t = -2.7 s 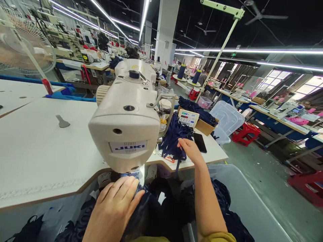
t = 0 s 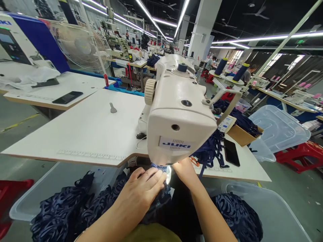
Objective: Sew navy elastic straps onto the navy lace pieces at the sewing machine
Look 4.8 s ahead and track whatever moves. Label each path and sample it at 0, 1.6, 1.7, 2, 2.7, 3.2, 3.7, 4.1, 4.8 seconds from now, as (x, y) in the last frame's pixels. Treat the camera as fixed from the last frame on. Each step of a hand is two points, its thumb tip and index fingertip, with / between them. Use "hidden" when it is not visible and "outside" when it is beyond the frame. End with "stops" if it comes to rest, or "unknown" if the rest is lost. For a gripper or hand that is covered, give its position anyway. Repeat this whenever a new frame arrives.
navy lace bra piece: (161, 196) (163, 197) (163, 197) (166, 196) (166, 196) (164, 204) (168, 206) (167, 220) (167, 194)
left hand: (161, 184)/(168, 177) (168, 186)/(167, 173) (167, 185)/(168, 174) (167, 183)/(169, 172) (168, 183)/(169, 171) (165, 183)/(166, 171) (163, 185)/(171, 173) (167, 207)/(159, 221) (160, 186)/(168, 174)

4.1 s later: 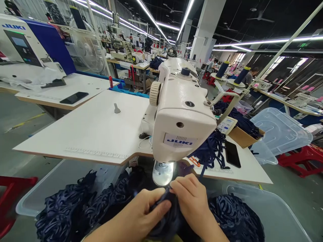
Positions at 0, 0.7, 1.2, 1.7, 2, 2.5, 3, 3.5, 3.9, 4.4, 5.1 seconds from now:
navy lace bra piece: (169, 214) (169, 191) (171, 189) (174, 185) (177, 184) (174, 186) (165, 172) (162, 170) stops
left hand: (169, 202)/(161, 215) (163, 183)/(170, 172) (167, 180)/(172, 170) (166, 181)/(169, 170) (176, 191)/(170, 172) (156, 185)/(161, 175) (151, 183)/(166, 174) (154, 184)/(166, 173) (156, 184)/(166, 173) (157, 184)/(166, 172) (154, 184)/(163, 171)
right hand: (173, 187)/(168, 188) (174, 167)/(175, 168) (173, 166)/(174, 167) (192, 177)/(195, 182) (192, 176)/(197, 184) (193, 174)/(192, 173) (176, 170)/(172, 163) (173, 165)/(169, 171) stops

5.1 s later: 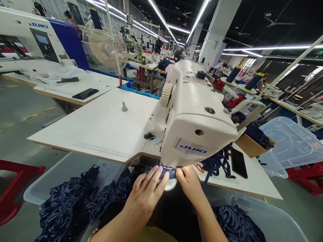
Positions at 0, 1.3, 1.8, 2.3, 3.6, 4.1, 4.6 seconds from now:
navy lace bra piece: (166, 173) (180, 225) (204, 205) (194, 207) (166, 218) (173, 221) (166, 216)
navy elastic strap: hidden hidden (131, 194) (116, 177) (167, 188) (177, 189) (168, 197)
left hand: (159, 188)/(168, 174) (164, 206)/(153, 216) (84, 165)/(93, 185) (66, 163)/(67, 166) (160, 198)/(166, 192) (168, 200)/(171, 190) (163, 200)/(161, 207)
right hand: (178, 167)/(174, 173) (235, 198)/(228, 201) (248, 179)/(242, 176) (235, 191)/(234, 190) (172, 195)/(166, 187) (183, 187)/(179, 190) (174, 203)/(167, 201)

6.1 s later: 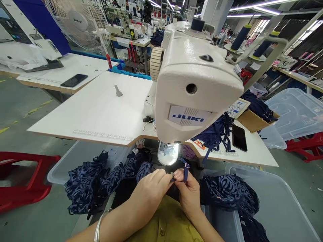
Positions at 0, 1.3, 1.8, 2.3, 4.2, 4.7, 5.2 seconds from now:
navy lace bra piece: (169, 182) (168, 156) (163, 151) (163, 150) (178, 173) hidden hidden
navy elastic strap: (186, 169) (175, 150) (175, 150) (175, 149) hidden hidden hidden
navy lace bra piece: hidden hidden hidden hidden (251, 190) (251, 190) (234, 189)
left hand: (171, 182)/(170, 184) (165, 169)/(174, 161) (172, 162)/(174, 153) (173, 161)/(175, 152) unknown
right hand: (177, 179)/(175, 181) (177, 146)/(178, 147) (178, 141)/(172, 143) unknown

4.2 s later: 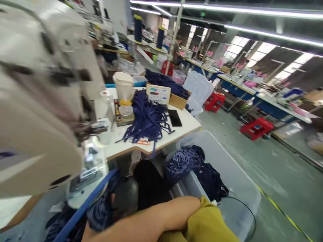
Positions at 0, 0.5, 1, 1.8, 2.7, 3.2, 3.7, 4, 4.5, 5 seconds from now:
navy lace bra piece: (183, 163) (183, 163) (175, 169) outside (86, 215) (85, 213) (85, 213) (83, 216) (83, 216) (102, 200)
right hand: outside (154, 177)/(155, 174) (182, 154)/(179, 156) (93, 228)/(87, 227) (104, 175)/(98, 179) (100, 172)/(103, 181) (99, 172)/(103, 182) (99, 173)/(102, 182) (100, 174)/(99, 182) (124, 176)/(124, 178)

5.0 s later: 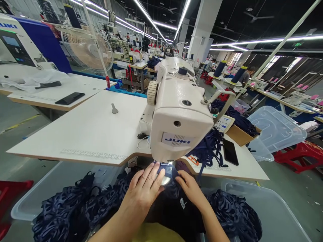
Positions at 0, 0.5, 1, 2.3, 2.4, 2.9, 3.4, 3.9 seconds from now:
navy lace bra piece: (171, 185) (157, 191) (171, 202) (173, 186) (173, 185) (174, 186) (165, 187) (162, 191)
navy elastic strap: hidden hidden hidden hidden hidden (200, 165) (189, 156) (190, 161)
left hand: (163, 184)/(165, 170) (131, 173)/(136, 168) (155, 192)/(167, 180) (147, 182)/(167, 172) (147, 182)/(168, 173) (154, 183)/(167, 174) (168, 214)/(165, 174) (152, 190)/(165, 180)
right hand: (177, 177)/(176, 179) (169, 171)/(168, 181) (173, 167)/(173, 169) (176, 153)/(174, 150) (178, 152)/(175, 150) (195, 166)/(192, 167) (180, 160)/(179, 163) (175, 162)/(176, 164)

